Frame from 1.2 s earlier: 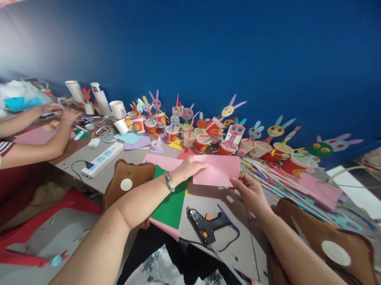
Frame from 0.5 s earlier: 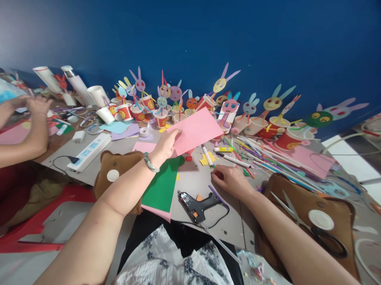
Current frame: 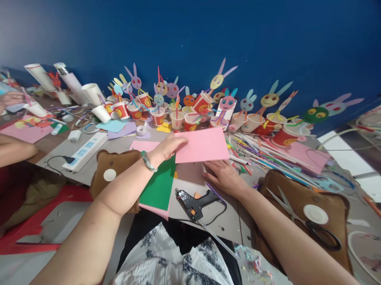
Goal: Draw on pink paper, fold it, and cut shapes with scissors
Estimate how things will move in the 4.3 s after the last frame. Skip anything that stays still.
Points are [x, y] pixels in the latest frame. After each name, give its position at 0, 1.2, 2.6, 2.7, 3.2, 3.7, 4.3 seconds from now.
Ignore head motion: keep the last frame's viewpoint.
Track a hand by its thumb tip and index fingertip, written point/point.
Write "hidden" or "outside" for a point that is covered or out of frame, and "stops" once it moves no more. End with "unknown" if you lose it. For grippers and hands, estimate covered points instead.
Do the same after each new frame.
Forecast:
pink paper sheet: [201, 146] [205, 170] [202, 174] stops
white marker with black cap: [205, 169] [208, 149] stops
left hand: [191, 141]/[191, 140] [189, 159]/[190, 157] [189, 163]/[189, 161] stops
right hand: [204, 172]/[202, 165] [220, 166]/[215, 157] [205, 175]/[203, 176] [205, 175]/[203, 176] [205, 175]/[203, 176] [209, 169]/[208, 168] [222, 158]/[221, 150]

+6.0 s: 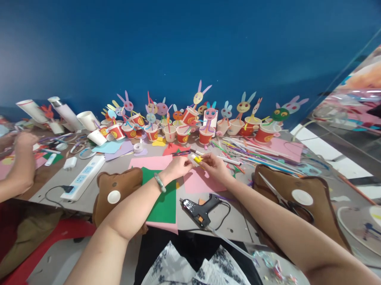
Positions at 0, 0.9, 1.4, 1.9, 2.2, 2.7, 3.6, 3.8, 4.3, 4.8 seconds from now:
yellow glue stick: [196, 159] [197, 165] [199, 171] [204, 172] stops
white marker with brown tip: [230, 162] [230, 162] [230, 162] [230, 162] [220, 158] [205, 153] [222, 153] [220, 153] stops
left hand: [195, 165]/[191, 169] [201, 163]/[192, 168] [200, 167]/[192, 172] [196, 166]/[193, 159] [197, 159]/[193, 158] [197, 152]/[193, 157] [204, 160]/[196, 171] [203, 160]/[195, 170] [202, 160]/[195, 169] [203, 164]/[197, 168]
right hand: [198, 162]/[201, 160] [199, 165]/[201, 167] [209, 159]/[207, 154] [209, 159]/[209, 160] [210, 159]/[211, 160] [208, 154]/[208, 157] [213, 152]/[212, 163] [212, 152]/[212, 162] [211, 152]/[211, 161] [212, 151]/[213, 164]

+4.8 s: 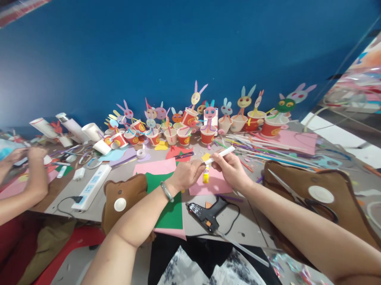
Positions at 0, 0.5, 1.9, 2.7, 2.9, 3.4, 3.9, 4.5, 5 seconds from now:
yellow glue stick: [206, 175] [206, 175] [206, 175] [205, 172] [203, 171] [200, 159] [197, 159] [179, 147] [172, 144]
white marker with brown tip: [219, 155] [221, 154] [224, 153] [214, 162] [215, 161] [219, 158] [217, 158] [208, 164] [206, 167]
left hand: [206, 166]/[201, 170] [206, 163]/[201, 175] [195, 162]/[199, 160] [195, 176]/[196, 175] [198, 175]/[198, 175] [203, 164]/[201, 168] [204, 161]/[198, 163] [183, 150]/[180, 151] [176, 146]/[175, 149]
right hand: [213, 153]/[216, 165] [213, 152]/[218, 163] [216, 150]/[215, 149] [205, 176]/[206, 168] [202, 173]/[208, 166] [203, 164]/[214, 163] [201, 168]/[211, 166] [204, 177]/[201, 172] [204, 178]/[202, 176]

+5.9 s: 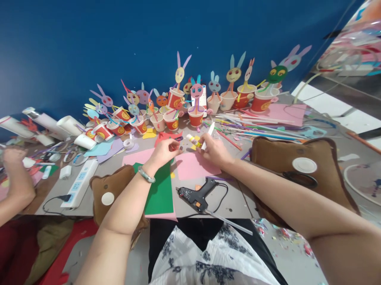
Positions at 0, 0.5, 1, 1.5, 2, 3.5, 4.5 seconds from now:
yellow glue stick: [194, 141] [208, 135] [212, 135] stops
white marker with brown tip: [208, 135] [221, 124] [200, 142] [194, 152] stops
left hand: [183, 152]/[180, 147] [176, 155]/[177, 152] [181, 159]/[183, 154] [179, 157]/[178, 155] [180, 158]/[179, 158] stops
right hand: [198, 148]/[198, 142] [211, 139]/[210, 133] [197, 157]/[191, 149] [192, 163]/[190, 160] [193, 162]/[193, 161] [190, 165]/[190, 163] [190, 164]/[189, 162]

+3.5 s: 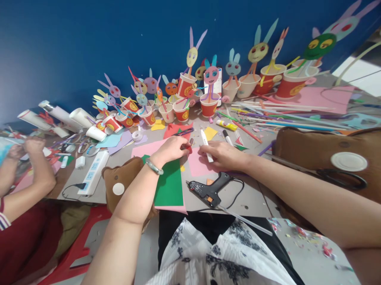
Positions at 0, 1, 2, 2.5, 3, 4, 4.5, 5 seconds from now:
white marker with brown tip: [207, 146] [208, 146] [205, 153] [204, 156] [202, 158] [204, 156] [207, 150] hidden

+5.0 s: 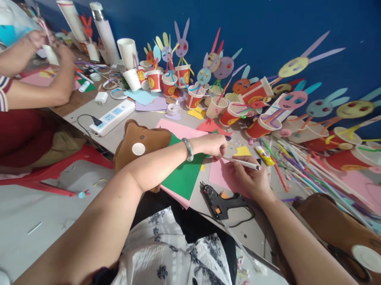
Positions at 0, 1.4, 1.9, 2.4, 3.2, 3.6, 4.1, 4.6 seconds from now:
white marker with brown tip: hidden [242, 167] [243, 164] [251, 161] [252, 146] [253, 155] [240, 156] [239, 157]

